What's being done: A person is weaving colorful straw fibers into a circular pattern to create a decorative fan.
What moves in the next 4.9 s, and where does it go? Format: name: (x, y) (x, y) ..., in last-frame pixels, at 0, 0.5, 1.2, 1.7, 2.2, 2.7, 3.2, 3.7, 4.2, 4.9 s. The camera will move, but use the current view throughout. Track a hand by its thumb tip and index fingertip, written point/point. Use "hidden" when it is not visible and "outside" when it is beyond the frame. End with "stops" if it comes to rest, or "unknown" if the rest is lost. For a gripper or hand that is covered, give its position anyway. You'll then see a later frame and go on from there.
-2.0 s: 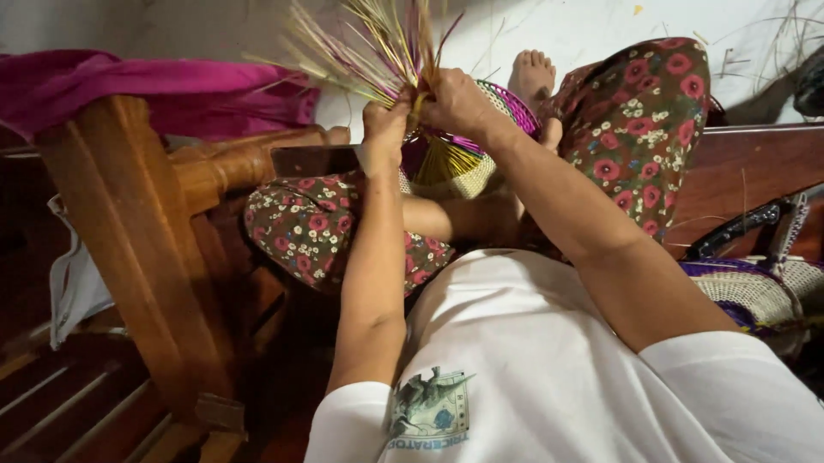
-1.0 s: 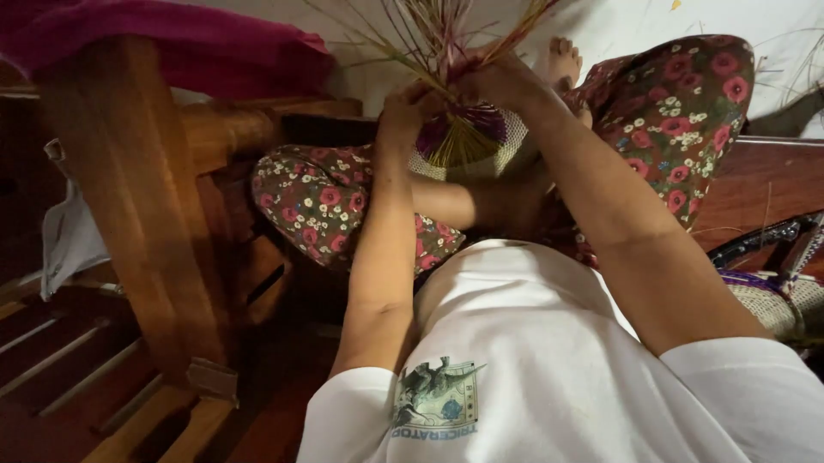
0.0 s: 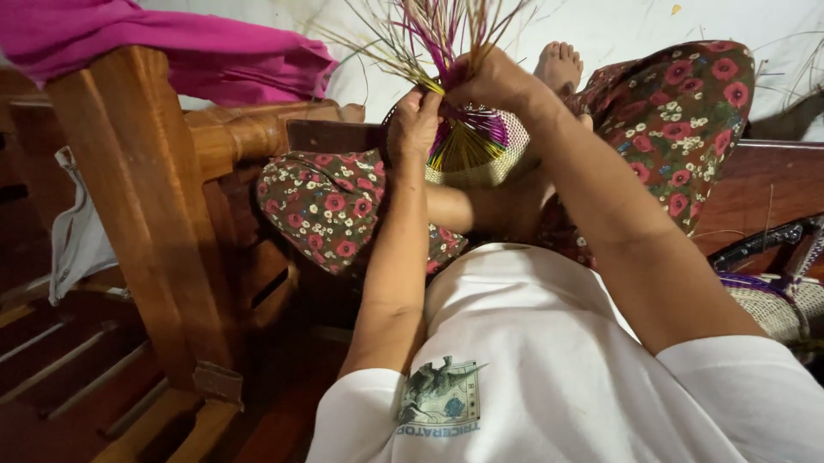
left hand: (440, 91)/(437, 112) (435, 96)/(438, 104) (439, 86)/(441, 92) (435, 48)/(440, 60) (462, 44)/(459, 38) (450, 99)/(434, 75) (455, 65)/(438, 71) (431, 69)/(436, 49) (412, 61)/(426, 55) (456, 88)/(451, 91)
right hand: (449, 100)/(442, 97) (450, 86)/(448, 88) (451, 85)/(458, 95) (451, 73)/(445, 99) (448, 76)/(450, 89) (457, 69)/(457, 71) (455, 85)/(460, 91) (461, 68)/(464, 91) (457, 60)/(473, 93) (454, 40)/(465, 37)

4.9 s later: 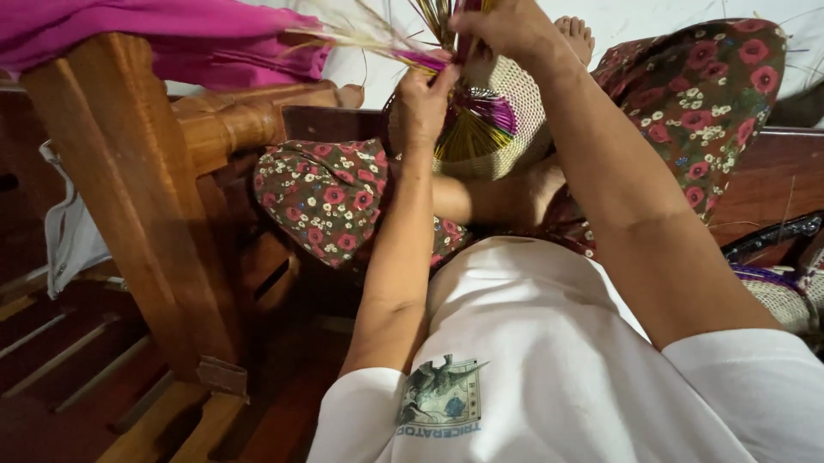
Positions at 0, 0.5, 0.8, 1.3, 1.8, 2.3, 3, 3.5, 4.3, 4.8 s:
left hand: (455, 69)/(450, 72) (442, 54)/(421, 87) (443, 56)/(416, 87) (439, 58)/(415, 84) (443, 56)/(416, 88) (454, 70)/(439, 74) (447, 60)/(430, 83) (448, 59)/(425, 89) (444, 71)/(446, 62) (450, 64)/(456, 53)
right hand: (453, 16)/(465, 13) (455, 69)/(452, 77) (458, 65)/(457, 78) (448, 76)/(449, 72) (447, 62)/(445, 63) (452, 51)/(452, 57) (457, 27)/(468, 30) (447, 52)/(466, 58) (448, 41)/(450, 48) (471, 43)/(466, 59)

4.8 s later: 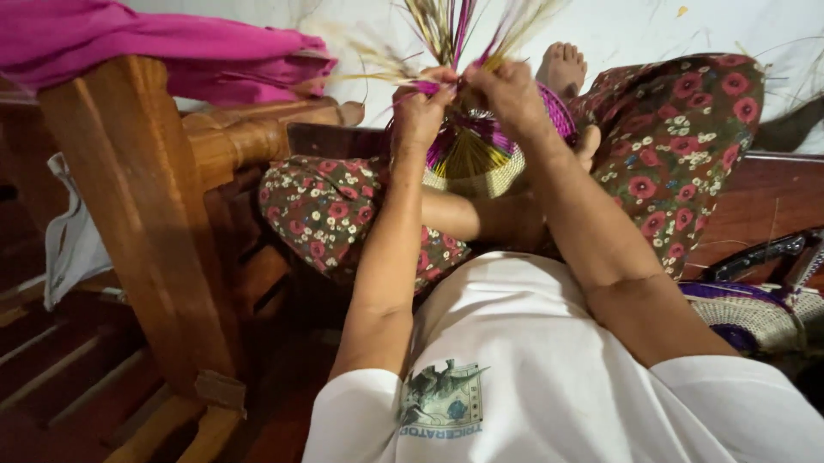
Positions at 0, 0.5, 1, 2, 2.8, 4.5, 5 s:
left hand: (449, 88)/(454, 78) (448, 84)/(453, 88) (448, 87)/(454, 94) (441, 74)/(433, 115) (435, 76)/(412, 52) (441, 56)/(439, 72) (434, 45)/(435, 54)
right hand: (468, 70)/(464, 85) (456, 102)/(455, 106) (473, 73)/(482, 85) (453, 88)/(447, 92) (450, 86)/(451, 94) (438, 93)/(441, 103) (444, 99)/(454, 103)

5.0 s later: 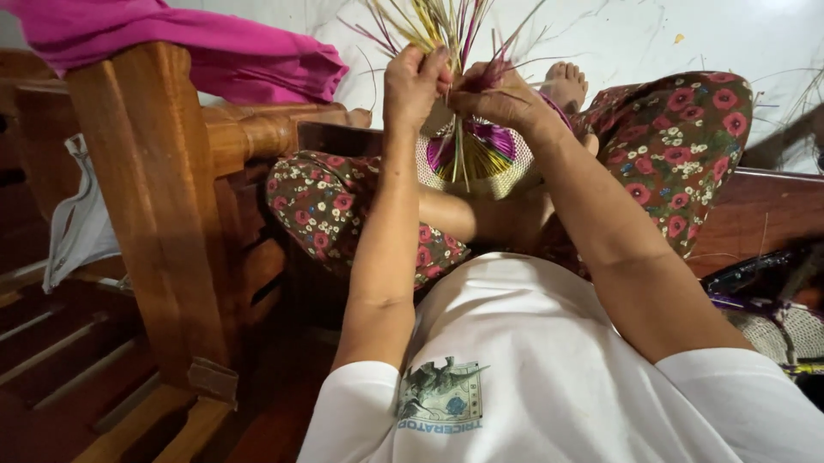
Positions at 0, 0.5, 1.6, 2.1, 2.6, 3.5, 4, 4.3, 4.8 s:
round woven straw fan with magenta and yellow rim and loose fibers: (476, 139) (478, 138) (475, 136) (474, 139) (470, 138) (466, 138) (467, 111) (476, 111) (565, 281)
left hand: (444, 53)/(445, 61) (446, 101)/(447, 100) (456, 93)/(436, 102) (458, 84)/(434, 114) (456, 83)/(437, 105) (458, 95)/(437, 97) (425, 49)/(404, 64) (364, 56)/(355, 73) (496, 190)/(477, 184)
right hand: (451, 105)/(461, 109) (467, 81)/(468, 97) (455, 74)/(459, 75) (460, 124)/(483, 112) (455, 95)/(466, 104) (454, 81)/(465, 89) (531, 36)/(549, 7) (683, 258)/(678, 253) (668, 308)/(668, 313)

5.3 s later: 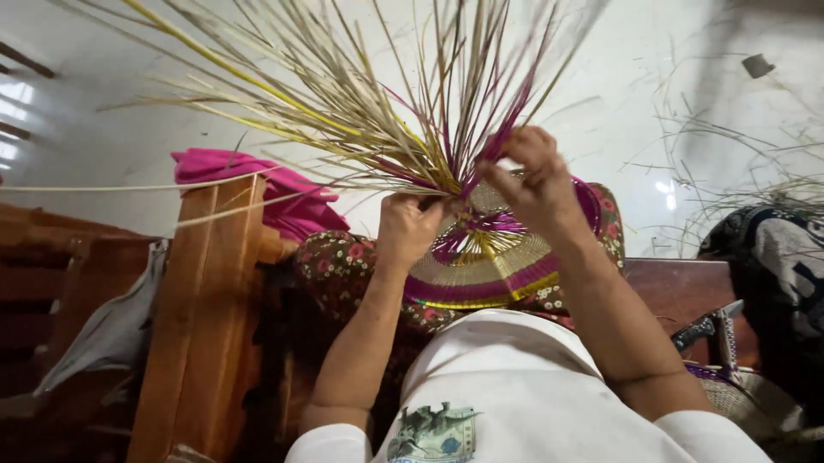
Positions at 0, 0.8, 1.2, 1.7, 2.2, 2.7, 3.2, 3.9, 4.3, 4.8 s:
round woven straw fan with magenta and yellow rim and loose fibers: (492, 234) (487, 216) (480, 203) (485, 214) (479, 213) (475, 211) stops
left hand: (455, 199)/(447, 205) (448, 179)/(448, 181) (436, 167)/(432, 174) (448, 182)/(445, 177) (435, 184)/(431, 181) (447, 183)/(445, 177) (437, 176)/(427, 191) (442, 167)/(438, 177) (434, 171)/(434, 181) (451, 163)/(434, 174)

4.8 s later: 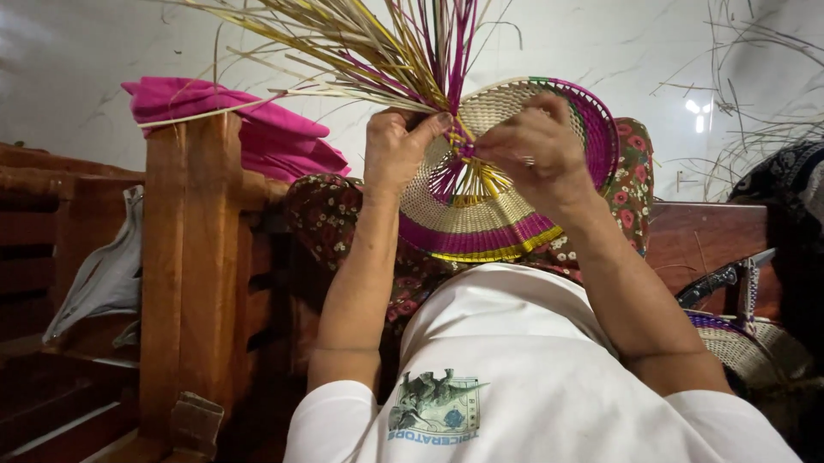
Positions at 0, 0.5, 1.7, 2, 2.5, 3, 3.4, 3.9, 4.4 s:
round woven straw fan with magenta and yellow rim and loose fibers: (489, 170) (497, 168) (500, 180) (500, 201) (509, 212) (512, 210) (500, 178) stops
left hand: (461, 117)/(441, 131) (474, 124)/(450, 144) (468, 138)/(456, 138) (459, 177)/(450, 161) (453, 186)/(466, 176) (468, 180)/(459, 161) (453, 123)/(422, 157) (466, 123)/(429, 142) (472, 113)/(435, 134)
right hand: (490, 149)/(486, 154) (491, 191)/(484, 192) (479, 134)/(481, 135) (478, 151)/(476, 145) (482, 127)/(481, 125) (451, 114)/(449, 122) (566, 77)/(561, 71) (450, 166)/(428, 124) (457, 151)/(464, 141)

